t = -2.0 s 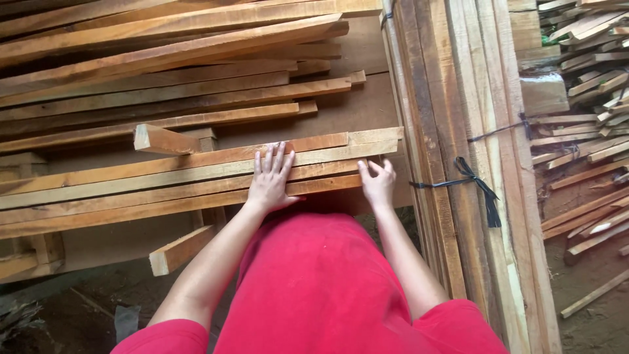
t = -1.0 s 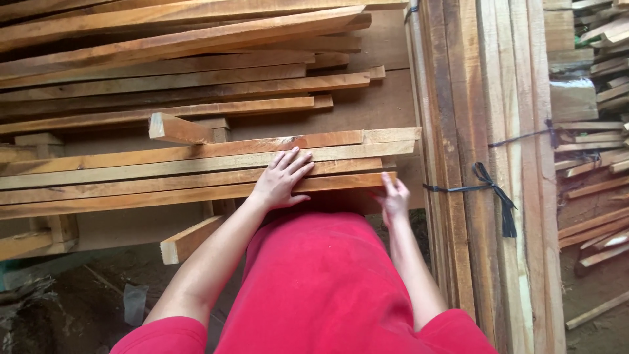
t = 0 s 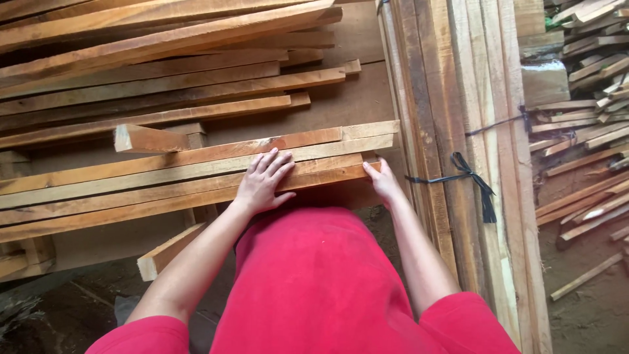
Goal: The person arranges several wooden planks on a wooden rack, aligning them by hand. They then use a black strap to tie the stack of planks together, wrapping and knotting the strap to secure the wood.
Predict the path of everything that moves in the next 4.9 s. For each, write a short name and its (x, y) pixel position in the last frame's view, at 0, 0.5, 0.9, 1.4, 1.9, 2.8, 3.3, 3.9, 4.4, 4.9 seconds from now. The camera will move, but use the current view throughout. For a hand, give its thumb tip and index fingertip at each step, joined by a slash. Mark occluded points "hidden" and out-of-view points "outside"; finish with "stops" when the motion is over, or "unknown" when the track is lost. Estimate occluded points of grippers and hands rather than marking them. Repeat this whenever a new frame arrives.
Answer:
left hand: (294, 196)/(294, 162) (299, 194)/(293, 163) (295, 185)/(289, 163) (294, 175)/(291, 164) (296, 177)/(291, 164) (305, 194)/(291, 150) (293, 201)/(286, 152) (289, 198)/(282, 150) (291, 165)/(283, 149) (286, 166)/(278, 151)
right hand: (363, 163)/(376, 157) (365, 156)/(383, 156) (355, 161)/(366, 157) (347, 159)/(360, 159) (374, 159)/(377, 156) (378, 149)/(374, 155) (390, 137)/(389, 140) (373, 133)/(382, 142) (389, 142)/(386, 140) (384, 138)/(383, 141)

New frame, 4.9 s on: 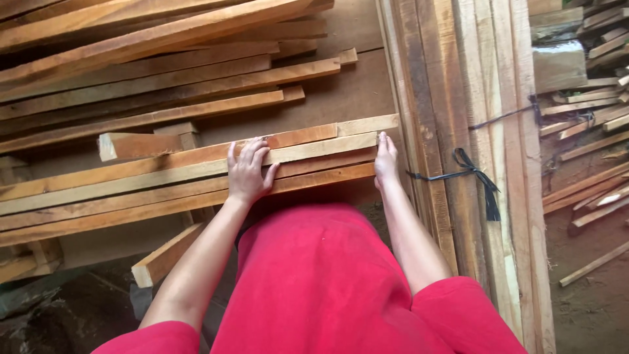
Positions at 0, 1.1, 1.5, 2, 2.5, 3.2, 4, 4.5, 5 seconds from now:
orange wooden plank with knot: (169, 161) (169, 161) (169, 161) (165, 158) (167, 159) (169, 158) (182, 157) (193, 152) (194, 151)
pale beige wooden plank: (367, 125) (367, 125) (367, 125) (362, 125) (355, 123) (349, 127) (367, 121) hidden hidden
left hand: (279, 164)/(269, 148) (281, 164)/(271, 149) (284, 169)/(272, 144) (278, 144)/(271, 134) (275, 146)/(268, 135) (277, 144)/(271, 136) (309, 142)/(307, 126) (323, 132)/(320, 123) (327, 132)/(324, 125)
right hand: (382, 131)/(383, 134) (382, 132)/(376, 126) (374, 129)/(375, 128) (399, 108)/(397, 111) (386, 105)/(386, 110) (366, 119)/(370, 118) (388, 118)/(370, 112) (379, 117)/(370, 110) (380, 115)/(372, 114)

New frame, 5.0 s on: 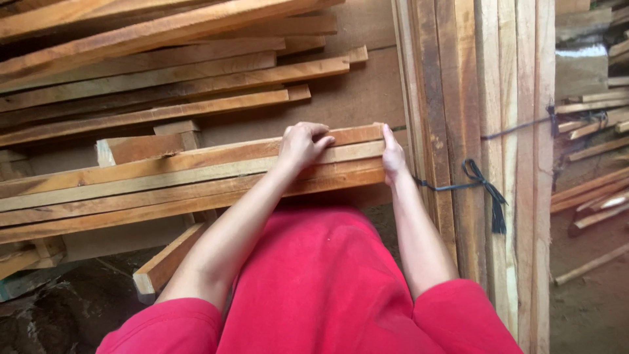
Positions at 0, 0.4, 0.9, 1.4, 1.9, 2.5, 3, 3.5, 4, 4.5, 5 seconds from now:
orange-brown wooden plank: (192, 205) (192, 205) (191, 198) (192, 200) (188, 199) (190, 204) (190, 188) stops
light brown wooden plank: (192, 191) (192, 191) (191, 186) (191, 186) (187, 188) (189, 193) (192, 171) stops
long pale wooden plank: (192, 175) (192, 175) (191, 172) (190, 172) (186, 172) (189, 178) (195, 154) stops
orange wooden plank with knot: (192, 159) (192, 159) (191, 157) (189, 156) (185, 160) (188, 165) (193, 140) stops
left hand: (330, 142)/(328, 133) (328, 198)/(328, 133) (317, 193)/(325, 145) (311, 192)/(322, 144) (313, 194)/(321, 146) (310, 200)/(320, 152) (308, 195)/(314, 148) (309, 193)/(317, 145) (245, 177)/(244, 143) (146, 216)/(127, 167) (147, 207)/(132, 173)
right hand: (387, 126)/(378, 122) (385, 117)/(367, 117) (392, 117)/(377, 117) (386, 121)/(381, 109) (389, 122)/(375, 119) (389, 127)/(376, 124) (379, 126)/(367, 123) (342, 137)/(359, 113) (251, 188)/(247, 153) (189, 215)/(174, 166) (162, 206)/(157, 176)

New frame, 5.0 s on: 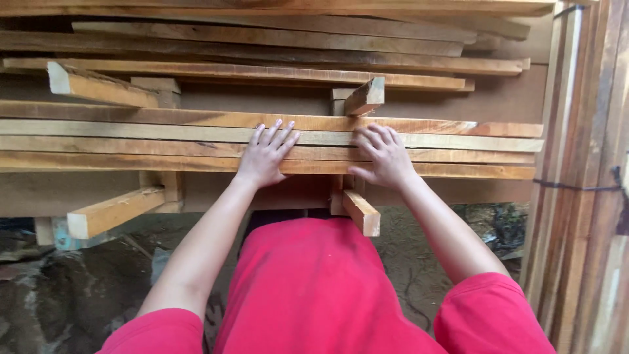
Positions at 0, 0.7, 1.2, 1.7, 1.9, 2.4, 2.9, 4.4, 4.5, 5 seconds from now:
orange-brown wooden plank: (290, 166) (290, 166) (259, 171) (255, 179) (258, 176) (250, 169) (237, 162) (237, 162) (246, 164) (242, 159)
light brown wooden plank: (285, 151) (285, 151) (285, 151) (248, 170) (250, 168) (240, 157) (216, 148) (216, 148) (224, 150) (225, 147)
long pale wooden plank: (275, 136) (275, 136) (275, 136) (234, 158) (230, 155) (218, 144) (198, 133) (198, 133) (204, 133) (186, 124)
orange wooden plank with knot: (275, 121) (275, 121) (259, 128) (259, 137) (260, 134) (252, 126) (230, 121) (259, 121) (261, 125) (252, 122)
left hand: (286, 175)/(297, 135) (174, 123)/(194, 141) (178, 141)/(202, 149) (185, 144)/(203, 151) (190, 143)/(207, 151) (201, 142)/(221, 145) (221, 169)/(229, 184) (235, 164)/(240, 174) (231, 146)/(243, 167) (216, 127)/(232, 146)
right hand: (347, 171)/(354, 139) (265, 178)/(236, 116) (226, 148)/(235, 105) (203, 141)/(228, 131) (206, 139)/(233, 128) (212, 133)/(240, 124) (220, 168)/(231, 110) (240, 148)/(260, 114) (243, 150)/(264, 125) (218, 131)/(254, 121)

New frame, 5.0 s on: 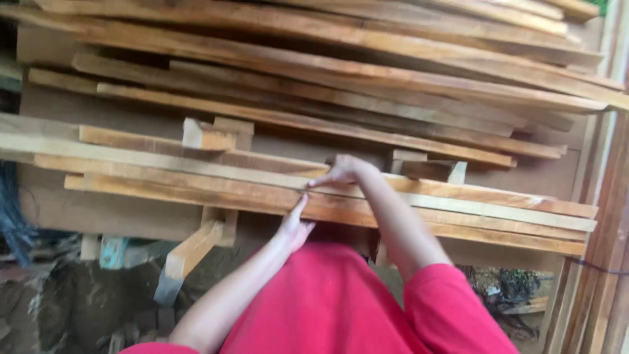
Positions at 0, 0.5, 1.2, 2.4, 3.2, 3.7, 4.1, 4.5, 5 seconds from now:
orange-brown wooden plank: (324, 213) (325, 214) (311, 191) stops
light brown wooden plank: (310, 200) (311, 198) (300, 175) stops
long pale wooden plank: (290, 182) (292, 183) (190, 148) stops
orange wooden plank with knot: (326, 172) (326, 172) (319, 149) stops
pale beige wooden plank: (39, 128) (50, 132) (21, 129) stops
left hand: (311, 184)/(307, 194) (310, 183)/(307, 194) (294, 221)/(307, 175) (289, 216)/(297, 171) (306, 214)/(293, 173) (282, 187)/(285, 187) (125, 195)/(141, 201) (21, 221)/(28, 225) (13, 208)/(18, 203)
right hand: (311, 188)/(332, 174) (311, 183)/(330, 171) (335, 231)/(340, 176) (331, 227)/(338, 178) (328, 228)/(333, 184) (307, 216)/(326, 177) (166, 197)/(162, 178) (38, 185)/(52, 166) (7, 199)/(20, 189)

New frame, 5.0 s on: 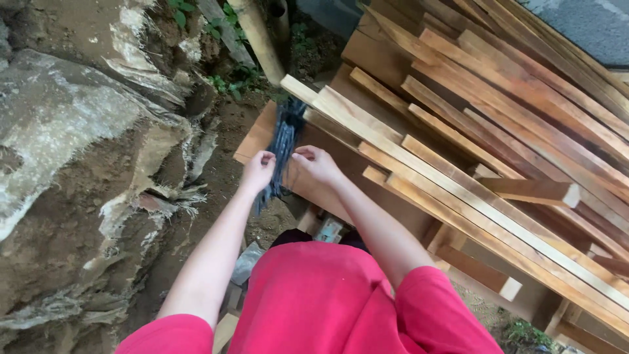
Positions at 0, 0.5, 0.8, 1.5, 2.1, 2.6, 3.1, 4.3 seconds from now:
black plastic strap: hidden (287, 148) (281, 143) (343, 125) (421, 149) (439, 177) (441, 185) (456, 175)
left hand: (275, 161)/(275, 158) (283, 149)/(279, 147) (283, 153)/(283, 148) (280, 160)/(277, 149) (324, 173)/(321, 166) (444, 182)/(422, 165) (434, 180)/(429, 169) (453, 202)/(450, 201)
right hand: (294, 157)/(296, 151) (294, 152)/(285, 147) (282, 140)/(288, 142) (357, 161)/(357, 145) (440, 171)/(445, 163) (453, 183)/(452, 182) (462, 189)/(459, 193) (465, 171)/(459, 166)

